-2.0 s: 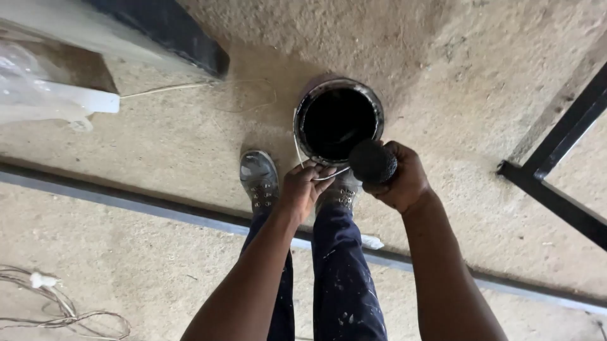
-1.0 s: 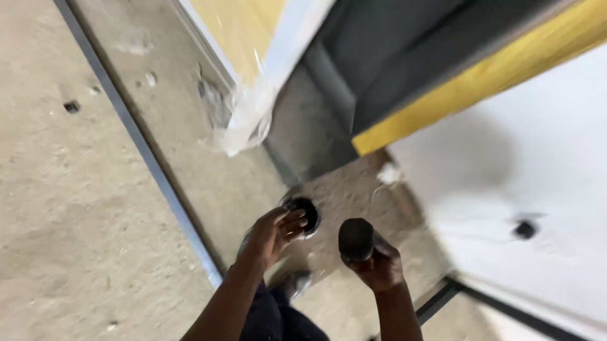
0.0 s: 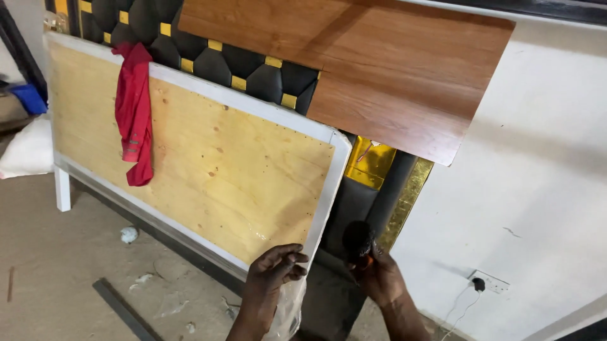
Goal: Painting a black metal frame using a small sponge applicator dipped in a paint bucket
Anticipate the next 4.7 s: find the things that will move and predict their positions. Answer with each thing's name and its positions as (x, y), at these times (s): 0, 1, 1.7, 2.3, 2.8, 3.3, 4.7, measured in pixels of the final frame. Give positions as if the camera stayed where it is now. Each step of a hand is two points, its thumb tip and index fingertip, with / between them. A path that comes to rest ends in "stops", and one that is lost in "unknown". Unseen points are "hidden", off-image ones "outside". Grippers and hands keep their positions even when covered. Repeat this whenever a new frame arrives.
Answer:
black paint-soaked sponge applicator: (358, 242) outside outside outside outside outside outside
left hand: (294, 255)/(300, 247) (323, 108)/(327, 100) (337, 85)/(340, 81) (345, 76)/(348, 72) (354, 78)/(360, 74) (362, 84)/(368, 81) (335, 89)/(336, 95)
right hand: (373, 248)/(363, 240) outside outside outside outside outside outside

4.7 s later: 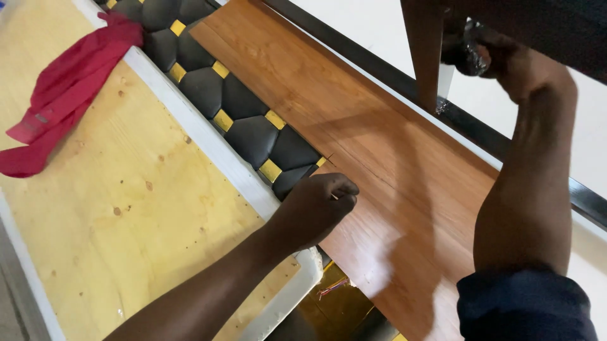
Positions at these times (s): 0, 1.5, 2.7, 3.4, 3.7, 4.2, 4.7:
black paint-soaked sponge applicator: (467, 52) (436, 110) (402, 97) (410, 111) (446, 140) (451, 118) (442, 72)
left hand: (346, 200)/(343, 206) (343, 220)/(348, 213) (322, 212)/(327, 207) (320, 207)/(328, 206) (349, 233)/(357, 233) (343, 231)/(350, 228) (292, 248)/(304, 240)
right hand: (479, 48)/(484, 53) (445, 110)/(448, 112) (407, 102)/(414, 114) (416, 113)/(418, 106) (453, 141)/(457, 135) (462, 126)/(466, 121) (451, 84)/(474, 84)

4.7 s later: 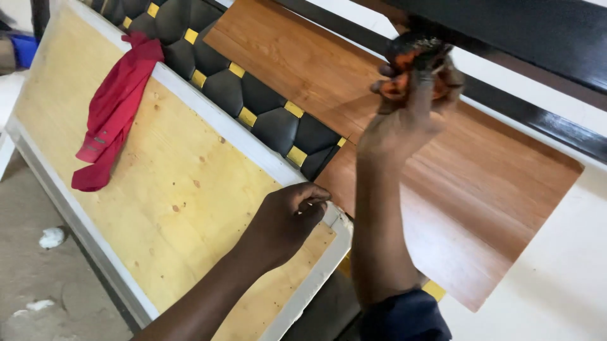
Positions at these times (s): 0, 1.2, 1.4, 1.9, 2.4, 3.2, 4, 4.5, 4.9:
black paint-soaked sponge applicator: (415, 59) outside outside outside outside outside outside outside outside
right hand: (421, 69)/(443, 62) outside outside outside outside outside outside outside outside

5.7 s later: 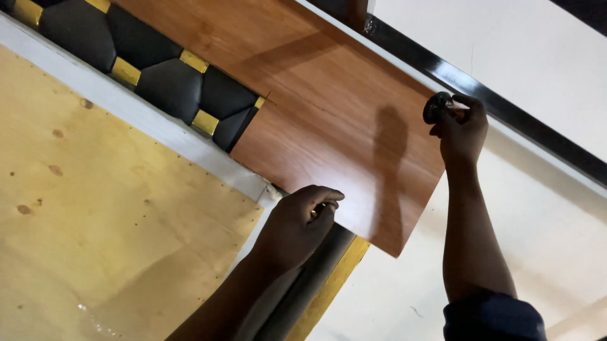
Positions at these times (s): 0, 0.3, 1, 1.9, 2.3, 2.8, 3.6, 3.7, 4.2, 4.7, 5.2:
black paint-soaked sponge applicator: (438, 109) (456, 79) (444, 70) (387, 28) (363, 35) (376, 7) (557, 173) (532, 155) (385, 66) (342, 21) outside
left hand: (328, 208)/(342, 197) (335, 191)/(349, 184) (346, 166)/(357, 164) (323, 156)/(334, 153) (322, 150)/(332, 148) (353, 151)/(362, 151) (375, 166)/(383, 164) (371, 163)/(378, 161) (315, 142)/(324, 138) (222, 123)/(239, 115) (188, 105)/(201, 92)
right hand: (437, 108)/(452, 100) (467, 80)/(467, 77) (451, 71)/(451, 67) (385, 34)/(389, 28) (359, 39)/(360, 40) outside/(390, 6) (567, 180)/(559, 169) (530, 164)/(534, 152) (390, 69)/(387, 63) (343, 28)/(345, 27) outside

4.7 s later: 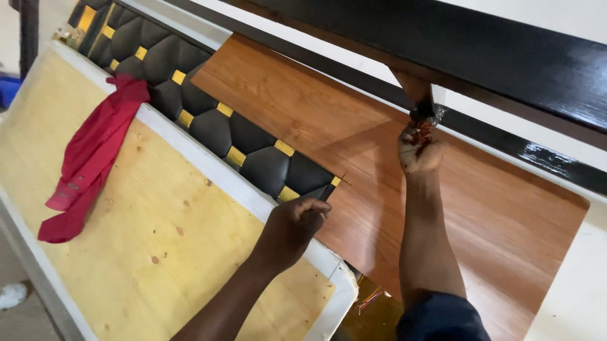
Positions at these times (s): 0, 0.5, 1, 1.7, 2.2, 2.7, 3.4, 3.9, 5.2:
black paint-soaked sponge applicator: (423, 119) (403, 100) (459, 131) (443, 107) (457, 111) (384, 261) outside outside outside
left hand: (317, 216)/(330, 208) (296, 207)/(305, 195) (294, 222)/(306, 211) (402, 263)/(406, 251) (425, 272)/(429, 260) outside/(316, 330) outside outside outside
right hand: (424, 124)/(426, 124) (409, 115)/(400, 101) (459, 117)/(466, 131) (451, 129)/(451, 108) (470, 96)/(462, 100) (393, 254)/(389, 250) outside outside outside

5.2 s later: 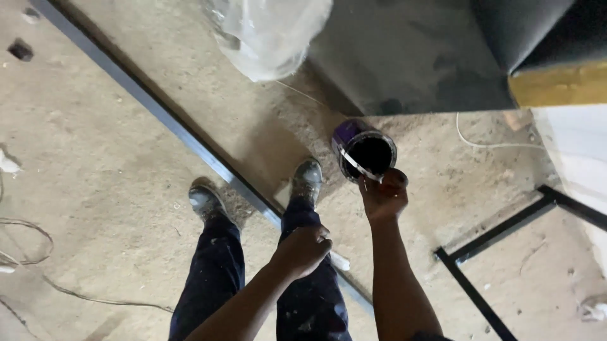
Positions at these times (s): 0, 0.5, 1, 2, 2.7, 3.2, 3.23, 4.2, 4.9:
black paint-soaked sponge applicator: (393, 182) (314, 161) outside outside outside outside outside hidden outside
purple paint bucket: (365, 152) (276, 147) (93, 30) outside stops
left hand: (327, 241)/(327, 237) (223, 200)/(238, 195) outside/(26, 90) outside outside outside outside outside outside
right hand: (391, 179)/(387, 178) (313, 161)/(308, 157) (77, 17)/(90, 16) outside outside outside outside outside outside

